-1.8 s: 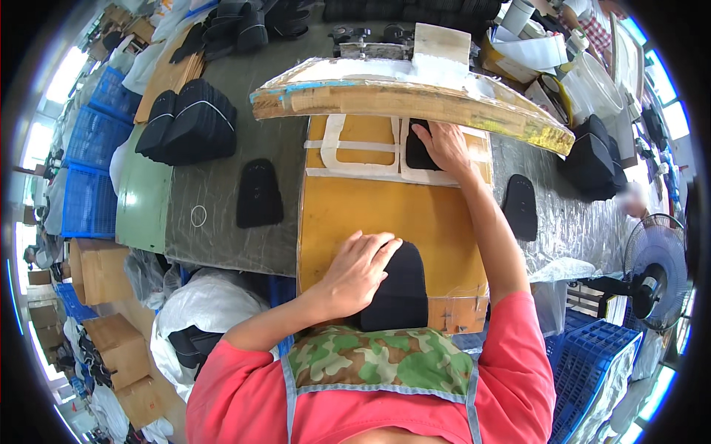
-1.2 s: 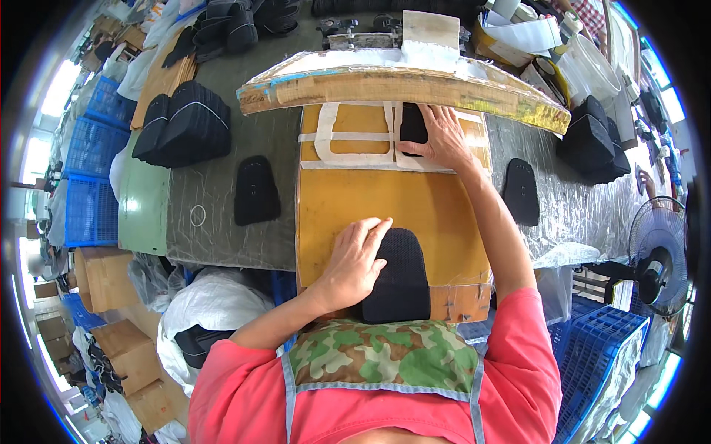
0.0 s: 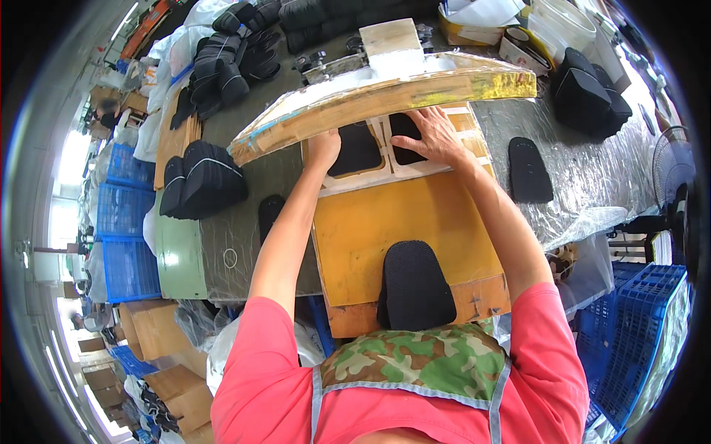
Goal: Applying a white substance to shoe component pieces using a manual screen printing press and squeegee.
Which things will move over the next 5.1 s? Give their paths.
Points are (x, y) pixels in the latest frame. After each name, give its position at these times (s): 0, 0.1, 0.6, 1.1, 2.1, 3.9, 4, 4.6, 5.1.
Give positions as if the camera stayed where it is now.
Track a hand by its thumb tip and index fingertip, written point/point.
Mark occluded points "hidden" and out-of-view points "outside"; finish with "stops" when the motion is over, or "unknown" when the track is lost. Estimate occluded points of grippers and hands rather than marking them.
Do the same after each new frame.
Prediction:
wooden screen printing frame: (378, 94) (378, 94) (378, 94) (378, 94) (378, 94) (384, 91) (382, 101) (371, 137) (374, 137)
wooden squeegee: (391, 41) (391, 41) (391, 41) (391, 41) (391, 41) (391, 41) (391, 41) (400, 93) (415, 95)
left hand: (332, 122)/(334, 115) (337, 120)/(336, 112) (371, 137)/(362, 115) (370, 137)/(362, 113) (356, 134)/(357, 112) (240, 136)/(269, 110) (246, 147)/(274, 122) (328, 201)/(328, 199) (328, 200)/(328, 198)
right hand: (392, 142)/(404, 106) (391, 141)/(404, 106) (397, 140)/(409, 107) (403, 137)/(408, 109) (397, 133)/(402, 109) (535, 77)/(528, 68) (531, 68)/(523, 59) (429, 95)/(419, 88) (429, 96)/(426, 93)

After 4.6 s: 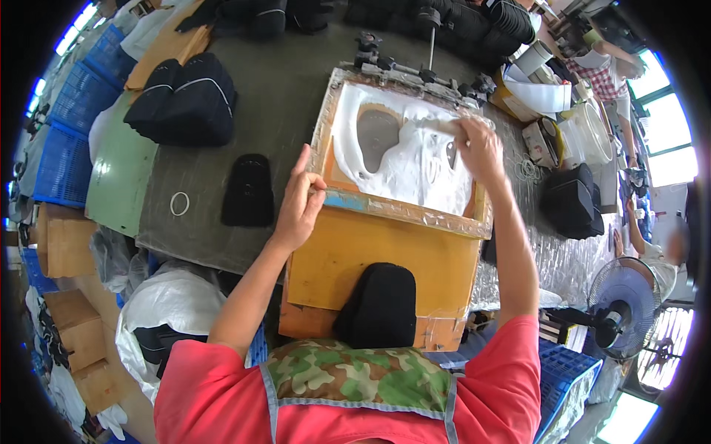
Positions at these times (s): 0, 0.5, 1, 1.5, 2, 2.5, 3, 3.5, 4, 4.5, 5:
wooden screen printing frame: (402, 153) (408, 156) (403, 151) (406, 153) (418, 160) (458, 132) (437, 120) stops
wooden squeegee: (438, 122) (451, 132) (385, 117) (393, 113) (454, 100) (456, 76) stops
black fabric shoe piece: (437, 172) (437, 172) (437, 172) (437, 172) (437, 172) (437, 172) (426, 167) (494, 231) (505, 238) (502, 229) (499, 235)
black fabric shoe piece: (374, 150) (374, 150) (374, 150) (374, 150) (374, 150) (374, 150) (366, 151) (347, 144) (211, 203) (250, 187) (248, 192)
left hand: (319, 192)/(320, 190) (320, 191)/(321, 189) (323, 191)/(323, 188) (322, 191)/(323, 188) (320, 185)/(323, 183) (281, 91)/(301, 74) (344, 134)/(345, 120) (321, 125)/(318, 118) (189, 204)/(187, 192) (232, 187)/(233, 176) (277, 171)/(267, 152)
right hand: (461, 138)/(456, 127) (461, 140)/(459, 135) (394, 127)/(388, 118) (402, 123)/(396, 117) (472, 91)/(471, 73) (463, 221)/(460, 200) (451, 158)/(454, 153) (513, 229)/(518, 222) (507, 233)/(526, 226) (492, 246)/(521, 227) (497, 220)/(511, 199)

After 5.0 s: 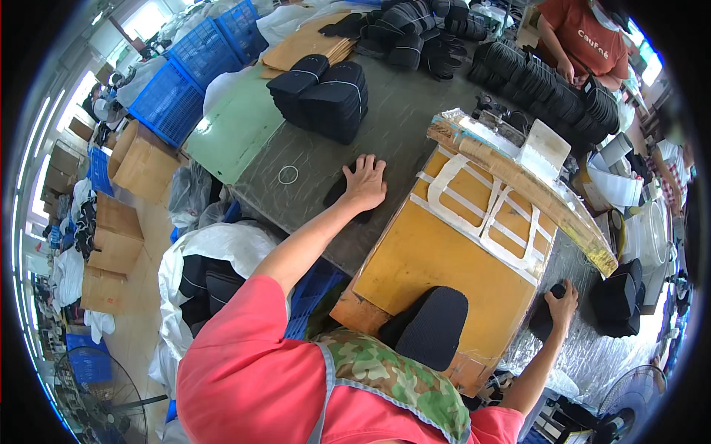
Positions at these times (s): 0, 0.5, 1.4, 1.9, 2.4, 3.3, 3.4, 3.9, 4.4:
black fabric shoe piece: (433, 327) (433, 327) (433, 327) (433, 328) (435, 328) (508, 229) stops
black fabric shoe piece: hidden hidden hidden hidden hidden (440, 324) (441, 325) (442, 325) (444, 311)
left hand: (383, 185)/(381, 166) (386, 183)/(386, 163) (424, 296)/(443, 276) (422, 315)/(447, 288) (426, 317)/(446, 297) (422, 312)/(446, 295) (422, 313)/(447, 301) (420, 313)/(452, 308) (424, 292)/(440, 287)
right hand: (550, 298)/(568, 282) (550, 298)/(563, 288) (537, 323)/(571, 317) (449, 321)/(463, 299) (470, 305)/(476, 302) (506, 212)/(518, 199) (504, 214)/(520, 200) (498, 215)/(512, 199) (492, 216)/(508, 197)

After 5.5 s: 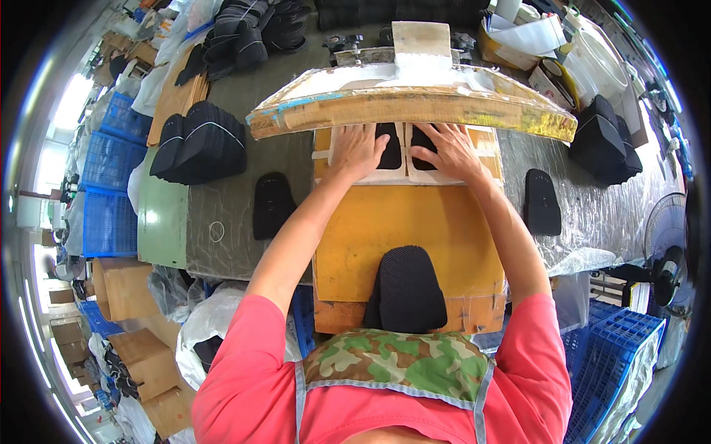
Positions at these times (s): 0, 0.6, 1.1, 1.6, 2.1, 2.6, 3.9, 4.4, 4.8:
wooden screen printing frame: (411, 99) (411, 99) (411, 99) (411, 99) (390, 104) (403, 136) (382, 137) (381, 115) (386, 94)
wooden squeegee: (422, 44) (422, 44) (422, 44) (422, 44) (422, 44) (425, 70) (394, 139) (403, 45) (403, 45)
left hand: (385, 137)/(374, 106) (390, 133)/(385, 105) (382, 138)/(375, 112) (335, 116)/(332, 94) (254, 100)/(291, 75) (328, 190)/(331, 174) (325, 193)/(328, 176) (275, 146)/(284, 123) (257, 118)/(273, 97)
right hand: (410, 157)/(415, 119) (413, 150)/(420, 116) (419, 141)/(425, 110) (444, 139)/(445, 120) (508, 124)/(510, 114) (433, 76)/(431, 54) (411, 128)/(401, 120) (492, 31)/(480, 5) (485, 249)/(468, 224)

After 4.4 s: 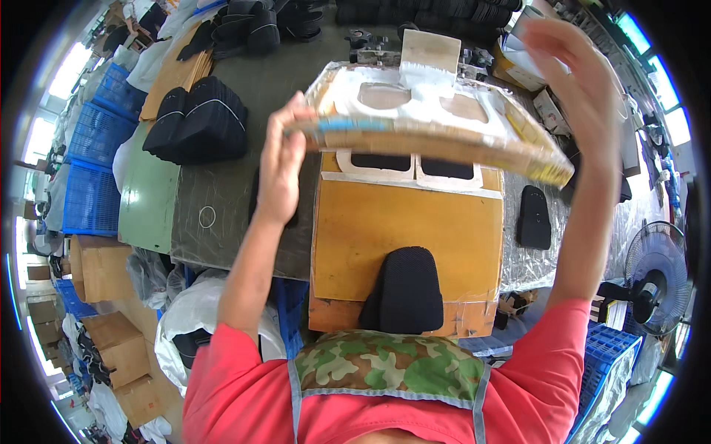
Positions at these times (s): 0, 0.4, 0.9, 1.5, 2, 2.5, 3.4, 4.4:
wooden screen printing frame: (422, 120) (430, 100) stops
black fabric shoe piece: (447, 162) (447, 162) (445, 154) (537, 214) (533, 216) (532, 206) (535, 218) (535, 218)
black fabric shoe piece: (382, 157) (382, 157) (384, 147) (377, 143) (248, 198) (273, 194) (269, 200) (274, 196)
black fabric shoe piece: (411, 291) (411, 291) (411, 291) (411, 291) (411, 291) (411, 291) (412, 290) (437, 153)
left hand: (297, 133)/(306, 111) (284, 100)/(301, 81) (360, 130)/(358, 120) (348, 126)/(346, 118) (227, 196)/(225, 185) (256, 196)/(256, 185) (298, 174)/(288, 153) (394, 283)/(410, 265)
right hand: (533, 61)/(524, 35) (501, 258)/(489, 234) (460, 136)/(470, 122) (552, 207)/(556, 195) (553, 210)/(558, 200) (523, 223)/(554, 198) (440, 246)/(440, 232) (427, 137)/(435, 122)

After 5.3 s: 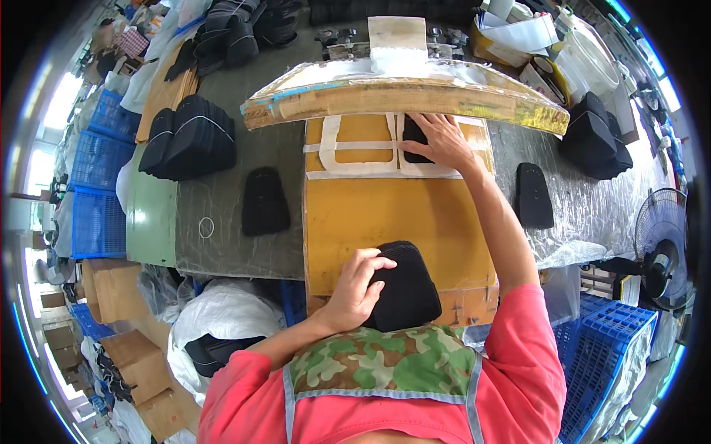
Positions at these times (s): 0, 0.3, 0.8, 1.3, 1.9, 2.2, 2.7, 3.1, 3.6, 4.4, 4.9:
black fabric shoe piece: (402, 285) (384, 237) (355, 156) (369, 138) (363, 139) (368, 139) stops
left hand: (376, 284)/(388, 262) (355, 239)/(359, 206) (335, 145)/(344, 128) (364, 120)/(359, 98) (389, 133)/(379, 102) (373, 127)/(381, 106) (367, 125)/(365, 104) (375, 129)/(362, 100) (377, 130)/(365, 101) (370, 125)/(366, 101) (358, 126)/(363, 105)
right hand: (401, 146)/(410, 110) (401, 144)/(411, 112) (410, 132)/(424, 103) (407, 131)/(422, 102) (408, 131)/(423, 103) (407, 130)/(423, 102) (411, 129)/(424, 102) (410, 132)/(424, 104) (409, 136)/(424, 104) (412, 131)/(423, 102) (420, 129)/(426, 107)

